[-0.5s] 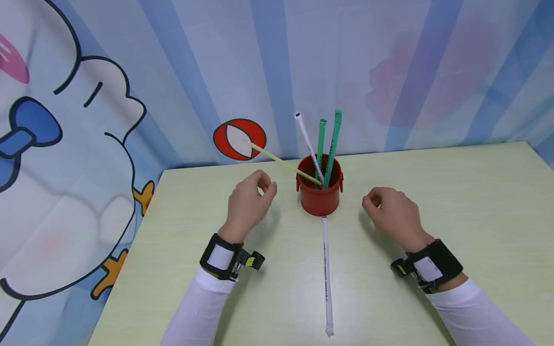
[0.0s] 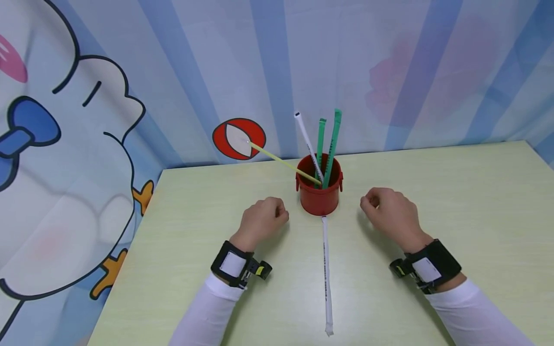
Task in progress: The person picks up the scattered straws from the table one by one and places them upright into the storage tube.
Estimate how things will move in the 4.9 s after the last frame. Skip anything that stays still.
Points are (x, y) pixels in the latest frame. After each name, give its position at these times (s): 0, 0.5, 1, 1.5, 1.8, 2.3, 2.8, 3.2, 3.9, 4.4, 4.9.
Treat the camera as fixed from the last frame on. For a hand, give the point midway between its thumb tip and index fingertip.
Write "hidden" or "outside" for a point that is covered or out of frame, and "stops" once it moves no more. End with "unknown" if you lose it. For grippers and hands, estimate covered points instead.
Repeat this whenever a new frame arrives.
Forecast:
white paper-wrapped straw: (327, 275) (327, 275) (327, 275) (329, 276) (336, 284) (346, 286) (345, 282) (341, 271) (351, 212) (370, 148) (380, 119)
right hand: (358, 200) (350, 210) (328, 244) (330, 249) (330, 256) (335, 257) (333, 254) (334, 248) (347, 198) (366, 146) (371, 125)

